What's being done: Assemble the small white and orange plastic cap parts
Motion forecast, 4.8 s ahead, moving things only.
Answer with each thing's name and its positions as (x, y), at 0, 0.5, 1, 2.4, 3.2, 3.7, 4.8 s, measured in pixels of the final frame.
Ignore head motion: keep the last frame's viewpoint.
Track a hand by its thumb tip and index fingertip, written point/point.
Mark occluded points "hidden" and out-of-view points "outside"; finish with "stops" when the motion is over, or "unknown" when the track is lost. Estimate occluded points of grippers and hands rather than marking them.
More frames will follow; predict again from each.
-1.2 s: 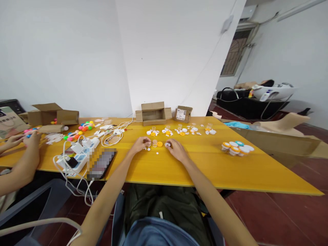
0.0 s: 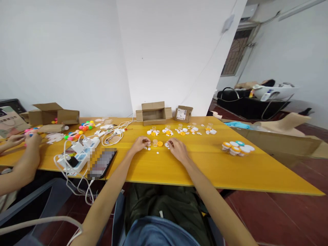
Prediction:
left hand: (150, 143)/(150, 144) (148, 142)/(148, 144) (148, 143)/(149, 142) (147, 143)/(148, 141) (147, 142)/(149, 142) (155, 143)/(155, 144) (155, 145)/(156, 147)
right hand: (168, 143)/(166, 145) (159, 145)/(157, 147) (152, 148)/(150, 148) (155, 149)/(153, 151) (161, 151)/(157, 153) (161, 151)/(157, 153) (162, 150)/(157, 149)

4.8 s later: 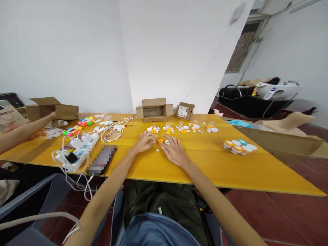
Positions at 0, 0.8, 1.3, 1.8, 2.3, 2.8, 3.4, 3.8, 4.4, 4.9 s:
right hand: (162, 147)/(157, 146) (160, 150)/(155, 147) (160, 149)/(155, 149) (164, 145)/(159, 144) (159, 144)/(154, 139) (159, 142)/(152, 141) (165, 139)/(161, 141) (171, 128)/(168, 131) (178, 112)/(176, 116) (193, 98)/(190, 101)

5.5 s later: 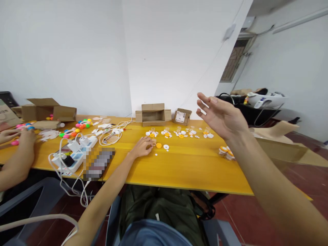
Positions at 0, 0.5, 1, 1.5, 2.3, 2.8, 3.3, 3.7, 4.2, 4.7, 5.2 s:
left hand: (151, 147)/(153, 149) (150, 147)/(152, 149) (149, 144)/(151, 147) (146, 142)/(148, 144) (143, 141)/(145, 143) (144, 142)/(147, 143) (144, 142)/(147, 142) (143, 142)/(147, 142) (148, 147)/(149, 146) (148, 149)/(148, 150) (147, 149)/(147, 150)

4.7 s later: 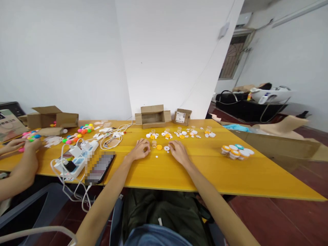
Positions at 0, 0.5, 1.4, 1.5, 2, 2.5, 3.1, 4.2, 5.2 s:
white plastic disc with center hole: (167, 148) (167, 148) (166, 148) (166, 147) (158, 151) stops
left hand: (150, 151)/(149, 153) (149, 152)/(148, 152) (145, 152)/(149, 147) (145, 151)/(149, 146) (143, 150)/(149, 145) (149, 151)/(152, 146) (158, 149)/(156, 152) (158, 150)/(157, 153) (156, 149)/(155, 152)
right hand: (169, 145)/(166, 145) (165, 149)/(163, 147) (165, 149)/(162, 148) (165, 149)/(162, 148) (158, 154)/(155, 153) (158, 153)/(155, 151) (158, 151)/(155, 152) (161, 151)/(156, 152) (166, 150)/(161, 150)

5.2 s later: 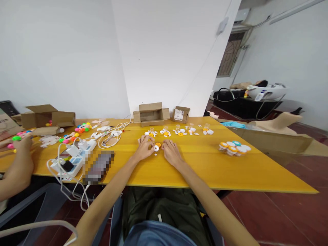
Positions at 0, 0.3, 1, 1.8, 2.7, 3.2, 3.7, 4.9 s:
white plastic disc with center hole: (156, 148) (156, 148) (157, 149) (161, 145) (155, 154) (157, 146) (162, 142) (158, 147)
left hand: (154, 147)/(153, 150) (154, 147)/(154, 150) (154, 148)/(155, 150) (146, 149)/(147, 148) (146, 147)/(146, 148) (149, 146)/(150, 148) (157, 152)/(158, 152) (152, 148)/(154, 148)
right hand: (164, 148)/(160, 148) (164, 145)/(160, 147) (156, 151)/(153, 149) (161, 146)/(160, 144) (153, 157)/(154, 154) (156, 149)/(155, 147) (161, 144)/(161, 143) (157, 149)/(157, 148)

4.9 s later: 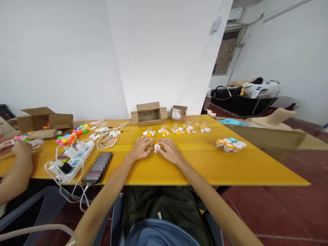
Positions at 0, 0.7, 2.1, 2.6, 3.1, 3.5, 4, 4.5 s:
left hand: (151, 148)/(152, 148) (152, 150)/(154, 151) (153, 151)/(154, 150) (155, 153)/(155, 151) stops
right hand: (156, 149)/(156, 147) (153, 153)/(154, 151) (165, 142)/(163, 144) (165, 147)/(165, 149) (164, 147)/(163, 149) (164, 148)/(163, 150) (164, 147)/(162, 149) (158, 147)/(157, 151)

